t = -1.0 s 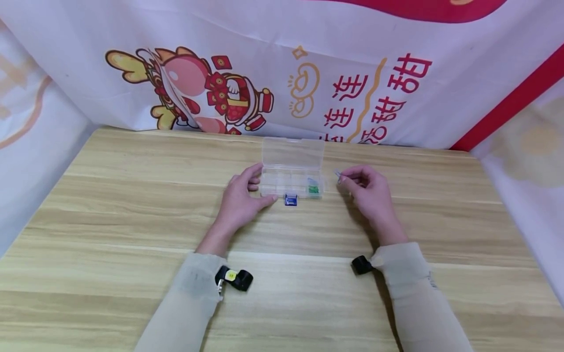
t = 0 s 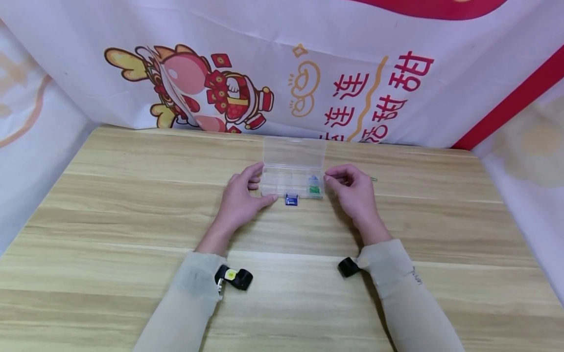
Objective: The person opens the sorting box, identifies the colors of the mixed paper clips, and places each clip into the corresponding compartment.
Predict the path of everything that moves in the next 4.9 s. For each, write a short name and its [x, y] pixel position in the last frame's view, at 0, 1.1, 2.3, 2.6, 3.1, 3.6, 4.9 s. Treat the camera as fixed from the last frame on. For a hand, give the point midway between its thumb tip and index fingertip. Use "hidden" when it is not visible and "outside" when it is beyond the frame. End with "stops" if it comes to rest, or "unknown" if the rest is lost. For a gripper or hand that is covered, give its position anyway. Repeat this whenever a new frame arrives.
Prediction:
blue paper clip: hidden [342, 177] [338, 177] [338, 176] [346, 167] [339, 168] [314, 178]
right hand: [323, 174] [341, 177] [339, 177] [340, 176] [346, 168] [340, 168] [322, 173]

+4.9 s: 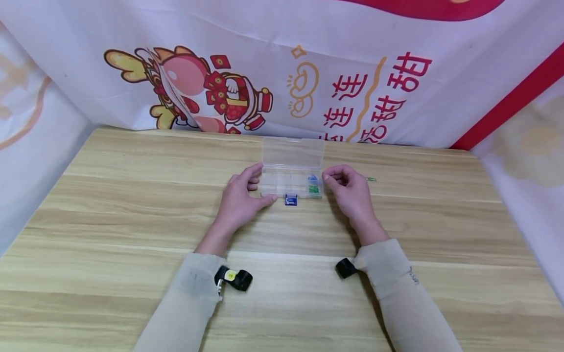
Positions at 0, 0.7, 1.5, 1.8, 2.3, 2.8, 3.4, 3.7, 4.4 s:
green paper clip: [371, 179] [371, 179] [370, 178] [370, 178] [369, 178] [369, 178] [369, 176] [369, 170] [338, 172]
right hand: [321, 173] [373, 165] [370, 177] [370, 178] [370, 179] [370, 180] [372, 177] [370, 170] [337, 172]

